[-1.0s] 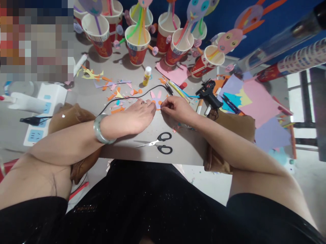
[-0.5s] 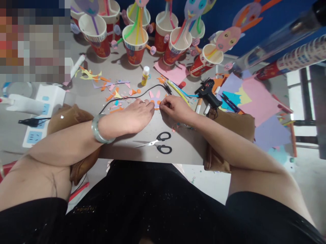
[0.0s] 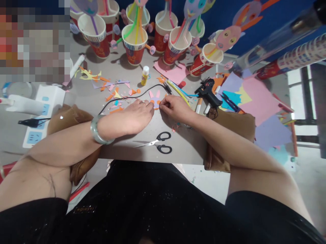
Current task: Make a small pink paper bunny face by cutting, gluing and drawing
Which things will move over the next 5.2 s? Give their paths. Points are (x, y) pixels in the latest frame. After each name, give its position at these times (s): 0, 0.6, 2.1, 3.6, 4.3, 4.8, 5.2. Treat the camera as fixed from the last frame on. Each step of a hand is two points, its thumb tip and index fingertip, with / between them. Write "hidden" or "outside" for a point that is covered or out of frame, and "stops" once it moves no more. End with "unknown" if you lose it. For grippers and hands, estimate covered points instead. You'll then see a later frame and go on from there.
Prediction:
right hand: (161, 107)/(159, 107) (162, 110)/(158, 109) (155, 125)/(156, 111) (155, 127)/(159, 111) (155, 127)/(159, 112) (155, 127)/(160, 116) (153, 129)/(153, 111)

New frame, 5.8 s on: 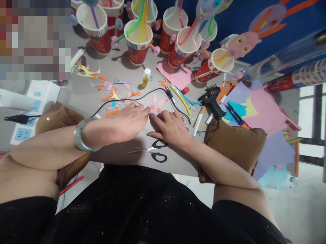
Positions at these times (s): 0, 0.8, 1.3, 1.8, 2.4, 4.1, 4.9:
yellow paper scrap: (87, 71) (87, 71) (87, 71) (87, 71) (87, 71) hidden (104, 77)
left hand: (137, 121)/(141, 119) (141, 121)/(146, 118) (139, 120)/(143, 118) (144, 122)/(151, 117) (142, 121)/(150, 116) (106, 73)/(96, 69) (115, 61)/(115, 65)
right hand: (147, 134)/(150, 114) (151, 134)/(156, 117) (152, 132)/(158, 114) (153, 131)/(158, 111) (154, 130)/(158, 111) (160, 151)/(162, 144) (165, 145)/(164, 143)

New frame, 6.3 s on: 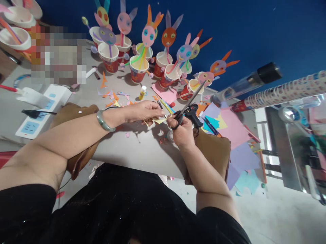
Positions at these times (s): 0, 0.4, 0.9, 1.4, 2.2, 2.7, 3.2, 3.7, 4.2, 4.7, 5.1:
black-handled scissors: (184, 110) (187, 111) (168, 119) (163, 119) (164, 119) (160, 120) (158, 123) (154, 127) (174, 114) (179, 113) (191, 110)
yellow paper scrap: (154, 121) (153, 124) (155, 107) (154, 107) (153, 111) (147, 114) (140, 115) (127, 102) (114, 89) stops
small yellow paper piece: hidden hidden hidden hidden hidden hidden (153, 94) (156, 110) (160, 124) (164, 124) (165, 117)
left hand: (165, 115)/(162, 117) (161, 124)/(159, 123) (160, 102)/(157, 104) (158, 104)/(157, 103) (159, 106)/(158, 102) (159, 97)/(157, 102) (157, 96)/(152, 102) (122, 98)/(119, 100) (156, 130)/(155, 130) (160, 125)/(159, 127) (168, 124)/(165, 113)
right hand: (166, 117)/(170, 120) (170, 116)/(172, 119) (155, 129)/(166, 129) (154, 130)/(165, 132) (153, 130)/(161, 134) (152, 131)/(160, 136) (151, 131)/(160, 137) (148, 135)/(161, 139) (158, 125)/(162, 127) (162, 122)/(167, 126) (172, 116)/(175, 123)

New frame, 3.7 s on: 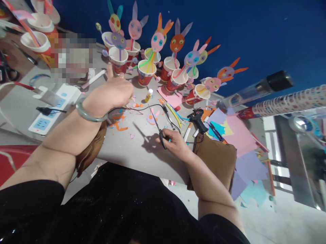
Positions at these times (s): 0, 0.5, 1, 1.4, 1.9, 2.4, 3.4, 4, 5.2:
black-handled scissors: (159, 129) (180, 118) (185, 117) (197, 114) (195, 116) (187, 123) (177, 127) (178, 127) (179, 121)
yellow paper scrap: (134, 104) (122, 90) stops
small yellow paper piece: (162, 113) (165, 127) (169, 128) (170, 120) (169, 119) (162, 104) (160, 102) (162, 101) (167, 130)
left hand: (129, 100)/(126, 101) (161, 132)/(160, 133) (165, 128)/(163, 130) (173, 128)/(171, 116) (174, 123)/(172, 123) (168, 109)/(166, 110) (163, 110)/(165, 108) (165, 109)/(163, 109) (162, 134)/(163, 136)
right hand: (153, 138)/(165, 142) (163, 128)/(167, 130) (167, 125)/(171, 129) (177, 119)/(180, 127) (175, 120)/(176, 128) (172, 129)/(185, 129) (172, 134)/(187, 136) (175, 133)/(189, 136) (166, 131)/(172, 133)

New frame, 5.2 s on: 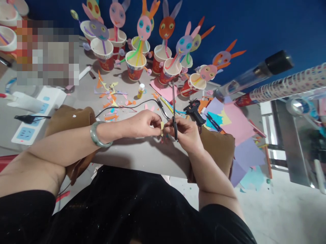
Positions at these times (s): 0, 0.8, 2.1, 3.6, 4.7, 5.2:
black-handled scissors: (174, 117) (183, 108) (180, 122) (173, 132) (185, 121) (176, 115)
small yellow paper piece: (162, 127) (168, 125) (160, 101) (153, 124) (160, 112) (166, 124)
left hand: (158, 132)/(159, 134) (162, 114)/(158, 121) (156, 107)/(155, 108) (157, 121)/(155, 121) (160, 111)/(158, 112) (165, 124)/(163, 126)
right hand: (161, 128)/(168, 130) (166, 121)/(173, 123) (176, 135)/(194, 132) (176, 140)/(188, 139) (184, 141)/(188, 140) (163, 125)/(170, 126)

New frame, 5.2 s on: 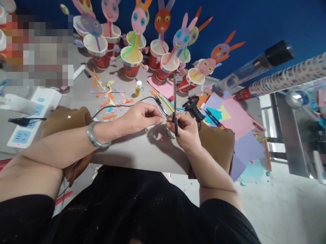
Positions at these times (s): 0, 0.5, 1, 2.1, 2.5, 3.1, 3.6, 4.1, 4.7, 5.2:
black-handled scissors: (175, 112) (178, 110) (179, 109) (179, 109) (179, 110) (176, 121) (177, 122) (177, 122) (178, 122) (197, 103)
small yellow paper piece: (165, 121) (166, 122) (165, 123) (165, 120) (165, 119) (160, 108) (161, 110) (161, 112) (162, 112) (161, 110)
left hand: (164, 121)/(162, 124) (164, 122)/(163, 123) (165, 125)/(163, 124) (166, 122)/(162, 124) (165, 120)/(161, 122) (164, 112)/(159, 110) (163, 112)/(160, 110) (163, 113)/(160, 113) (164, 114)/(159, 114) (164, 111)/(160, 114)
right hand: (161, 123)/(169, 123) (163, 120)/(171, 124) (163, 122)/(168, 125) (162, 122)/(169, 124) (164, 124)/(174, 126) (172, 134)/(191, 131) (175, 133)/(192, 132) (177, 132)/(194, 131) (178, 131)/(196, 131) (193, 116)/(182, 129)

